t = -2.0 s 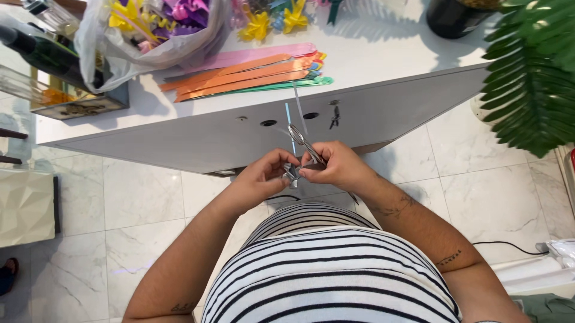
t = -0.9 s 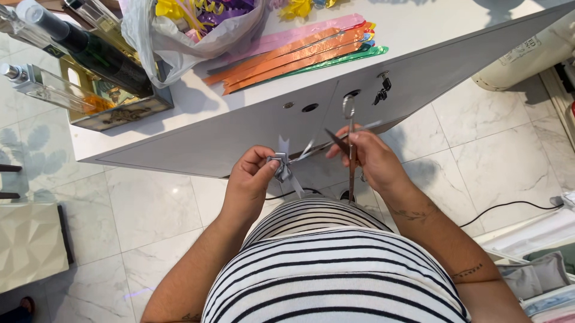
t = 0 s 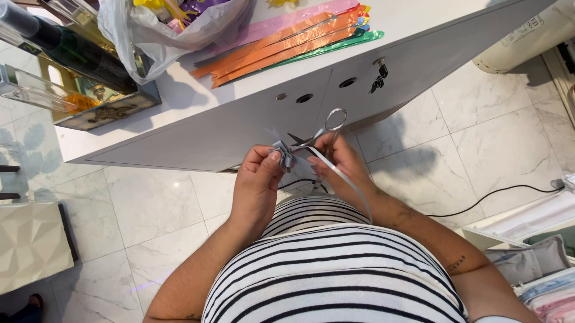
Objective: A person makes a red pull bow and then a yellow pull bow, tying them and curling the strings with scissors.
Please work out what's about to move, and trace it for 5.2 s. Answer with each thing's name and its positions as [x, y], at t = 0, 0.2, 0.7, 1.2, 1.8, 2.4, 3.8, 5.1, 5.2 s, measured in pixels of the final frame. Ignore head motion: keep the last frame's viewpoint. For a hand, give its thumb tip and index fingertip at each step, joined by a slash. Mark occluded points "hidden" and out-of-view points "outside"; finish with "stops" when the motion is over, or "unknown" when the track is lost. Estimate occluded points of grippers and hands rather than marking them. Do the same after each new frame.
metal scissors: [322, 142] [318, 146] [326, 159] [319, 153] [322, 156] [323, 148] [430, 111] outside outside
silver pull bow: [285, 156] [292, 160] [292, 163] [297, 162] [297, 161] [301, 151] [294, 122] outside outside
left hand: [277, 151]/[276, 153] [285, 157]/[284, 158] [286, 163]/[282, 159] [290, 160]/[287, 157] [310, 166]/[298, 169] [308, 155]/[298, 157] [290, 125]/[288, 117] outside outside
right hand: [309, 159]/[315, 150] [298, 153]/[310, 149] [322, 136]/[315, 156] [302, 153]/[309, 155] [307, 159]/[315, 166] [320, 141]/[324, 162] [442, 87]/[413, 96] outside outside

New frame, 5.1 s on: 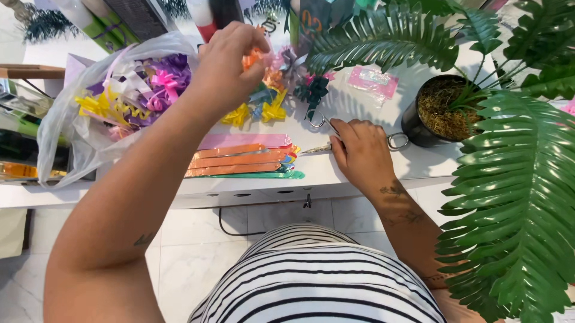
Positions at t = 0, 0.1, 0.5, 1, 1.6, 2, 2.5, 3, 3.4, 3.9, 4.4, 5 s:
metal scissors: [340, 142] [338, 141] [347, 141] [354, 144] stops
orange pull bow ribbon: [229, 150] [229, 150] [229, 150] [229, 150] [241, 156] [241, 180] [194, 222] [170, 265] [172, 276] [206, 255] [214, 252] [202, 253]
left hand: [264, 61]/[264, 57] [245, 98]/[249, 94] [207, 165]/[207, 151] [208, 161]/[207, 156] [194, 162]/[194, 157] [175, 191]/[175, 175] [188, 229]/[184, 212] [152, 277]/[151, 260] [156, 285]/[151, 285] [185, 271]/[189, 263] [197, 269]/[197, 264] [192, 267]/[194, 261]
right hand: [333, 139]/[333, 123] [335, 137]/[335, 122] [348, 133]/[346, 125] [256, 157]/[258, 143] [273, 139]/[275, 141] [301, 176]/[300, 181] [206, 240]/[206, 223] [154, 275]/[154, 271] [160, 278]/[150, 280] [187, 269]/[194, 271] [199, 260]/[201, 261] [193, 274]/[189, 264]

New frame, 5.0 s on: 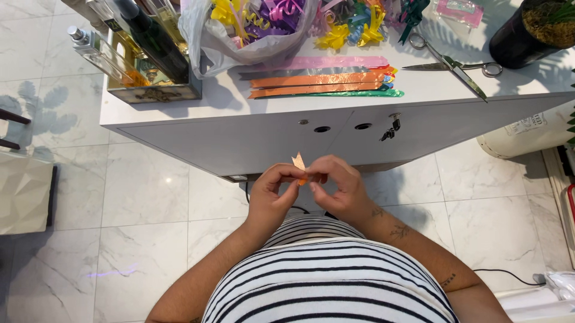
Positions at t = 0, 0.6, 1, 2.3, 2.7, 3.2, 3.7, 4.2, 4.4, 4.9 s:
orange pull bow ribbon: [301, 173] [295, 189] [300, 187] [292, 180] [292, 183] [298, 187] [293, 190] [294, 186] stops
left hand: [300, 181]/[304, 173] [294, 192]/[295, 181] [298, 185]/[297, 179] [292, 175]/[291, 172] [291, 180]/[284, 175] [297, 189]/[297, 186] [295, 192]/[291, 188] [298, 190]/[288, 176] [297, 187]/[288, 182] [300, 186]/[297, 182]
right hand: [308, 182]/[305, 172] [295, 192]/[292, 191] [300, 182]/[297, 179] [289, 159]/[284, 158] [288, 146]/[285, 144] [286, 149]/[284, 150] [311, 139]/[309, 136] [346, 127]/[343, 124] [351, 123]/[348, 119] [336, 126]/[334, 123]

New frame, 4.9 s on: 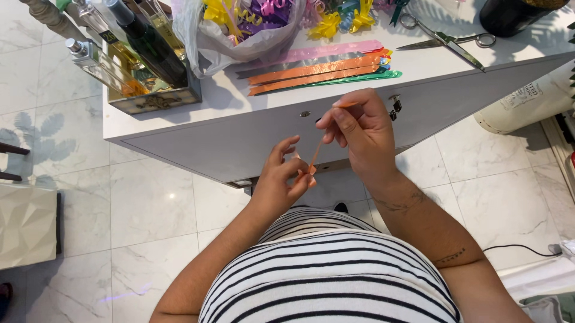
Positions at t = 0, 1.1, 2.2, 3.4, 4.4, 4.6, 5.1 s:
orange pull bow ribbon: [308, 175] [316, 190] [392, 169] [407, 191] [383, 145] [375, 140] [383, 156]
left hand: [310, 178]/[306, 174] [315, 182]/[312, 187] [392, 169]/[391, 167] [417, 182]/[417, 179] [379, 145]/[376, 141] [376, 143]/[372, 138] [378, 158]/[375, 157]
right hand: [341, 110]/[339, 107] [361, 68]/[364, 66] [384, 159]/[387, 161] [413, 162]/[399, 159] [384, 172]/[384, 169] [375, 178]/[377, 174] [391, 169]/[389, 170]

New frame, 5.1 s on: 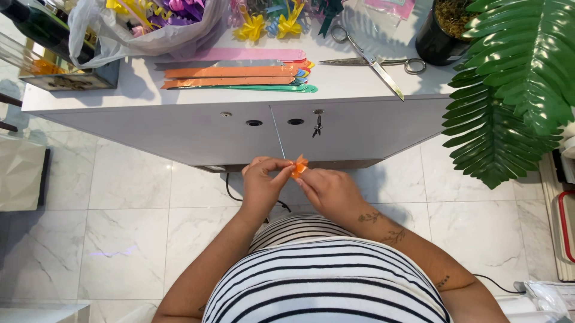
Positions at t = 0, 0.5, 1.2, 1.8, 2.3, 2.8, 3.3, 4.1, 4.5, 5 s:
orange pull bow ribbon: [299, 167] [308, 188] [309, 195] [310, 207] [304, 187] [301, 186] [312, 199] [307, 205] [307, 207] [309, 210]
left hand: [296, 168]/[294, 166] [303, 185]/[301, 184] [304, 189]/[309, 179] [311, 203]/[317, 195] [295, 187]/[299, 168] [296, 182]/[302, 168] [292, 184]/[287, 183] [303, 200]/[309, 181] [286, 190]/[284, 189] [285, 196]/[285, 193]
right hand: [299, 182]/[302, 182] [316, 166]/[313, 169] [307, 180]/[304, 183] [313, 197]/[312, 195] [310, 190]/[312, 189] [309, 189]/[313, 190] [320, 192]/[327, 189] [317, 204]/[320, 206] [320, 208]/[324, 210] [322, 211]/[327, 211]

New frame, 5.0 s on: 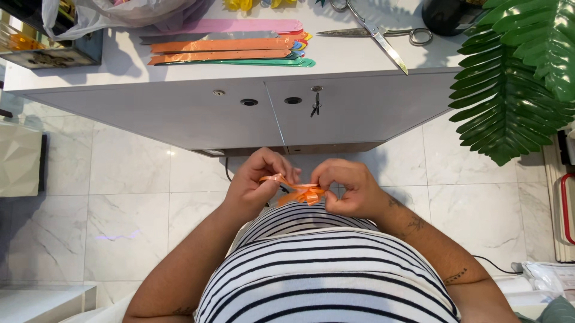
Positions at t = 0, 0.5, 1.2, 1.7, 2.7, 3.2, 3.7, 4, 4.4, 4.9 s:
orange pull bow ribbon: [306, 193] [315, 196] [311, 206] [307, 206] [273, 201] [244, 174] [206, 172] [208, 175] [213, 182] [216, 187]
left hand: [282, 179]/[282, 175] [267, 178]/[282, 160] [306, 192]/[312, 182] [298, 202]/[303, 198] [273, 192]/[269, 189] [231, 163]/[235, 166] [206, 149]/[213, 153] [202, 148]/[208, 153] [204, 149]/[208, 153] [208, 154]/[211, 156]
right hand: [320, 194]/[326, 195] [327, 190]/[335, 191] [318, 194]/[321, 193] [315, 197]/[305, 196] [276, 190]/[278, 185] [244, 175]/[247, 173] [211, 177]/[203, 175] [211, 180]/[207, 178] [208, 191]/[198, 174] [210, 197]/[203, 182]

